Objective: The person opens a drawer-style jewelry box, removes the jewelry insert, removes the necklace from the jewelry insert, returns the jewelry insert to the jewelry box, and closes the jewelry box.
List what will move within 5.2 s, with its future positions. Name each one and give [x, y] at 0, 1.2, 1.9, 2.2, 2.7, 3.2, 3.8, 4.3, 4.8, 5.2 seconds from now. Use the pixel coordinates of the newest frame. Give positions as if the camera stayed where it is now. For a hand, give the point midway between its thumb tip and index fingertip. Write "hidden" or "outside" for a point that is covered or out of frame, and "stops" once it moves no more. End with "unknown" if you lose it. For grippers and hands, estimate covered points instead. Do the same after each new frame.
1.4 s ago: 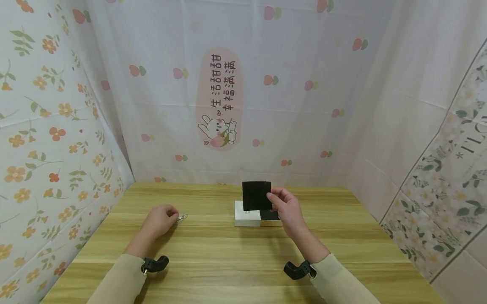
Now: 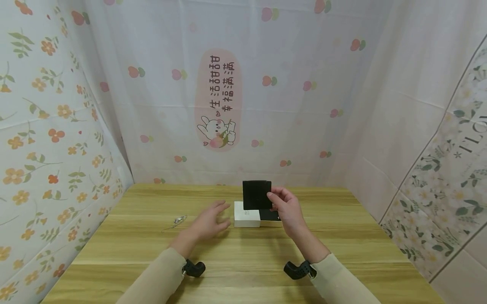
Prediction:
black square jewelry insert: [257, 195] [259, 194] [263, 192] [266, 192] [271, 194] [272, 197] [272, 202] [271, 206] stops
left hand: [232, 214] [243, 220] stops
right hand: [271, 194] [272, 193] [277, 190] [279, 190] [283, 193] [284, 195] [284, 201] [283, 206] stops

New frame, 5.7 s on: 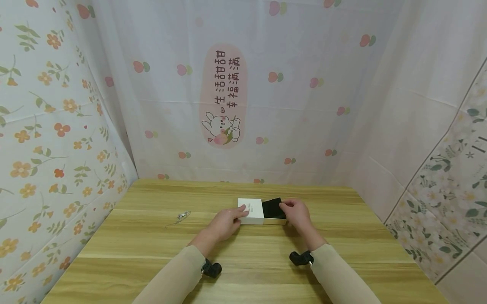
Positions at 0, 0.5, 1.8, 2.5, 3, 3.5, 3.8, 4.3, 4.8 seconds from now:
right hand: [284, 205] [283, 209] [289, 211] [289, 214] stops

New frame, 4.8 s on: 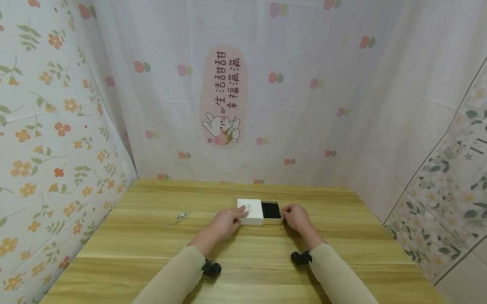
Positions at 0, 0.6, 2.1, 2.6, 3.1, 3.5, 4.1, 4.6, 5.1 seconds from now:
right hand: [285, 214] [284, 214] [282, 214] [282, 214] [280, 214] [279, 214] [276, 213] [273, 213] [269, 213]

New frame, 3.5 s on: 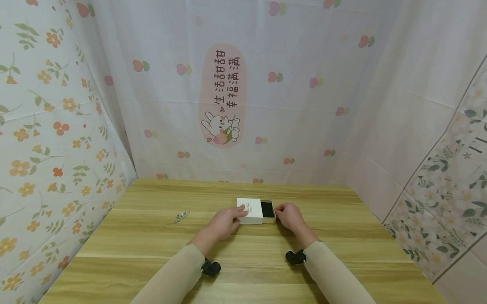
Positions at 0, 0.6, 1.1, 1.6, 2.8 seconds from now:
right hand: [278, 213] [275, 212] [273, 213] [268, 213] unknown

